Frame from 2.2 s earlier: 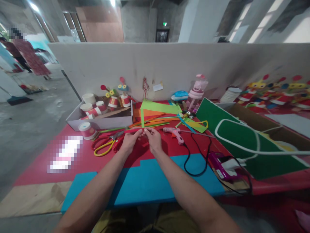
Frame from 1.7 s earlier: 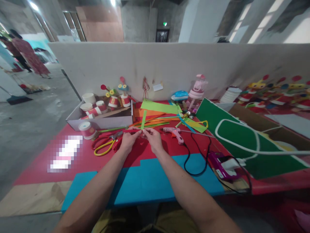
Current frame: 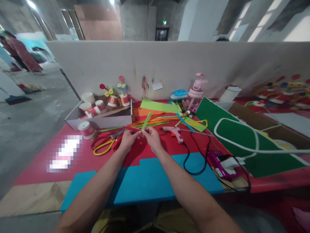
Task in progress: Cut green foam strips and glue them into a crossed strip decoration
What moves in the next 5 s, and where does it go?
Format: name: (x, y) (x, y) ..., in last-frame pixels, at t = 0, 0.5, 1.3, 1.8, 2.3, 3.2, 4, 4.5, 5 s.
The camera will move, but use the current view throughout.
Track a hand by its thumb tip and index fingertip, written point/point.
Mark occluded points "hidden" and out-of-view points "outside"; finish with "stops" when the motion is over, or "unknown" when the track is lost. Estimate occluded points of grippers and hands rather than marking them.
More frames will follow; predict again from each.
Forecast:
joined green and red strips: (142, 127) (142, 127) (141, 127) (141, 127) (142, 128) (141, 128) (141, 128) (137, 131) (140, 129)

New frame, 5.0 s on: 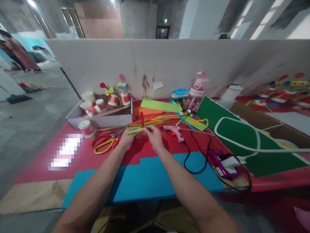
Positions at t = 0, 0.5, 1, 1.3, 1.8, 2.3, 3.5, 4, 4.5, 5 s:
joined green and red strips: (140, 127) (140, 127) (140, 127) (141, 128) (141, 128) (140, 128) (140, 129) (139, 128) (144, 133) (144, 134)
left hand: (142, 132)/(141, 130) (142, 130)/(140, 131) (142, 130)/(139, 130) (142, 131)/(140, 131) (142, 131)/(139, 132) (141, 131)/(139, 131) (142, 130)/(139, 132) (140, 129)/(139, 132) (144, 137)/(142, 138) (143, 138)/(141, 139)
right hand: (144, 128)/(144, 128) (142, 128)/(142, 129) (143, 128)/(143, 130) (142, 129)/(142, 130) (142, 129)/(142, 130) (140, 131)/(142, 131) (140, 130)/(144, 132) (139, 131)/(142, 132) (140, 132)/(140, 134) (154, 122)/(156, 125)

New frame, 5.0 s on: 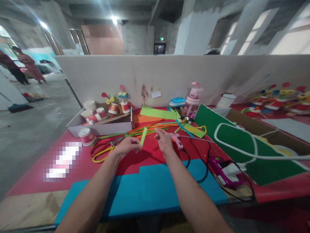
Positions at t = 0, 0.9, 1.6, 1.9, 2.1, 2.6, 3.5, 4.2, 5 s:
joined green and red strips: (143, 141) (138, 134) (138, 134) (137, 134) (136, 135) (141, 132) stops
left hand: (143, 145)/(140, 147) (138, 137)/(136, 138) (139, 136)/(136, 137) (140, 137)/(137, 138) (140, 138)/(138, 138) (142, 139)/(141, 135) (141, 137)/(139, 140) stops
right hand: (153, 129)/(155, 132) (156, 127)/(156, 131) (141, 138)/(142, 138) stops

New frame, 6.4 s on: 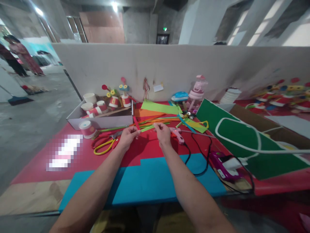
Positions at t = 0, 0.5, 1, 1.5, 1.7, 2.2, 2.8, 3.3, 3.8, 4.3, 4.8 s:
right hand: (156, 122)/(155, 126) (145, 127)/(145, 130) (155, 122)/(155, 126) (143, 130)/(145, 131) stops

